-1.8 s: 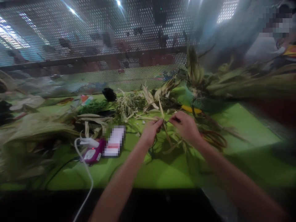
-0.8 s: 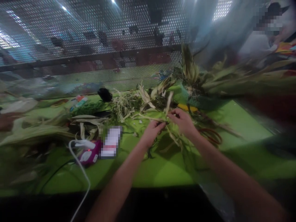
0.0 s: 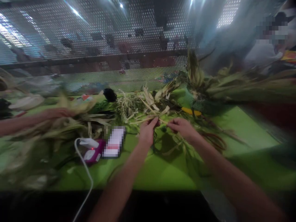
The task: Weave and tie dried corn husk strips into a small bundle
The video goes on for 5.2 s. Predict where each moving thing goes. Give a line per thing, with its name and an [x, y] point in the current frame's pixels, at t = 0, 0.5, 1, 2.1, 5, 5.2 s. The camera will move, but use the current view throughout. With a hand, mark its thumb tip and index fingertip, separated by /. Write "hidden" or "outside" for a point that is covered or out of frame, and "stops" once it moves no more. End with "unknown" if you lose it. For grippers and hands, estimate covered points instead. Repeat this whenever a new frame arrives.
woven corn husk strips: [159, 121] [154, 119] [156, 120] [169, 126] hidden [159, 123]
left hand: [159, 118]/[156, 117] [152, 115]/[149, 115] [155, 116]/[154, 115] [171, 128]/[174, 128] unknown
right hand: [165, 124]/[169, 127] [168, 126]/[169, 125] [168, 125]/[168, 128] [170, 123]/[170, 123] [110, 130]/[110, 128] [138, 108]/[133, 105]

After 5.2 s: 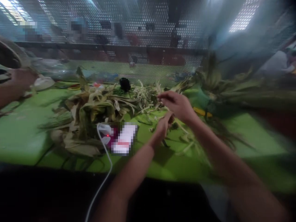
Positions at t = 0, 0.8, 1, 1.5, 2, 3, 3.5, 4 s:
woven corn husk strips: [173, 118] [178, 116] [181, 117] [174, 116] [173, 116] [179, 117] [170, 116] [173, 119]
left hand: [170, 112]/[173, 119] [180, 119]/[179, 119] [182, 120]/[181, 122] [175, 112]/[174, 114] [174, 114]/[172, 115] [182, 120]/[182, 121] [172, 112]/[171, 116] [177, 121]/[174, 121]
right hand: [161, 101]/[156, 97] [179, 116]/[177, 116] [181, 115]/[182, 115] [178, 117]/[180, 122] [179, 118]/[181, 122] [180, 116]/[180, 115] [173, 120]/[175, 123] [174, 125]/[169, 119]

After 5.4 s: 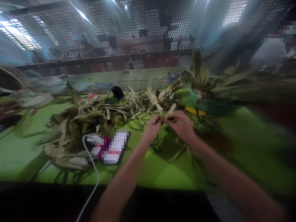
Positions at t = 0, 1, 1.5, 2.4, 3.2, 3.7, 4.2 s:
left hand: [164, 119]/[163, 121] [164, 123]/[165, 124] [167, 122]/[167, 126] [168, 127]/[165, 129] [168, 128]/[163, 131] [171, 126]/[166, 129] [169, 125]/[165, 128]

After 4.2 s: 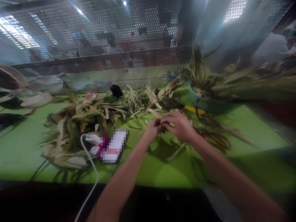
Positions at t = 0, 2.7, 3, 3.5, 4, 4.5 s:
woven corn husk strips: [160, 121] [167, 120] [168, 122] [166, 123] [164, 118] [161, 119]
left hand: [168, 124]/[164, 126] [170, 124]/[167, 124] [171, 128]/[171, 128] [175, 130]/[172, 130] [163, 116]/[167, 121] [162, 115]/[159, 121]
right hand: [165, 123]/[160, 123] [167, 115]/[169, 118] [171, 113]/[172, 113] [166, 120]/[165, 121] [171, 111]/[171, 109] [166, 119]/[168, 121]

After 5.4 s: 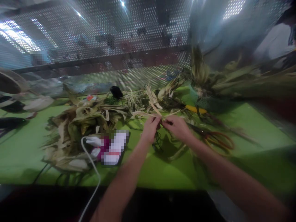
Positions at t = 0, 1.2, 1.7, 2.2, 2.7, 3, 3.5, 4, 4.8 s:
woven corn husk strips: [160, 120] [167, 120] [169, 122] [164, 120] [163, 118] [162, 118] [150, 113] [137, 111] [135, 114]
left hand: [162, 115]/[160, 120] [167, 120]/[165, 123] [172, 127]/[172, 129] [162, 117]/[163, 124] [163, 117]/[164, 122] [161, 116]/[161, 119] [149, 107]/[150, 109] [135, 103]/[136, 107] [133, 106]/[134, 112]
right hand: [163, 123]/[168, 128] [171, 114]/[173, 109] [169, 116]/[171, 118] [169, 118]/[170, 120] [171, 113]/[171, 110] [165, 121]/[168, 123] [155, 133]/[155, 125] [178, 129]/[178, 132] [188, 136]/[187, 128]

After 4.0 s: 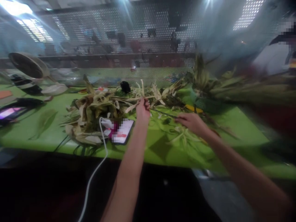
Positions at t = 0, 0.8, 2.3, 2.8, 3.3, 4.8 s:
woven corn husk strips: [145, 102] [142, 105] [165, 110] [163, 109] [168, 109] [171, 109]
right hand: [176, 119]/[176, 123] [185, 129]/[185, 123] [172, 116]/[172, 117] [167, 114]/[163, 112] [174, 109]/[173, 108] [173, 110]/[176, 110]

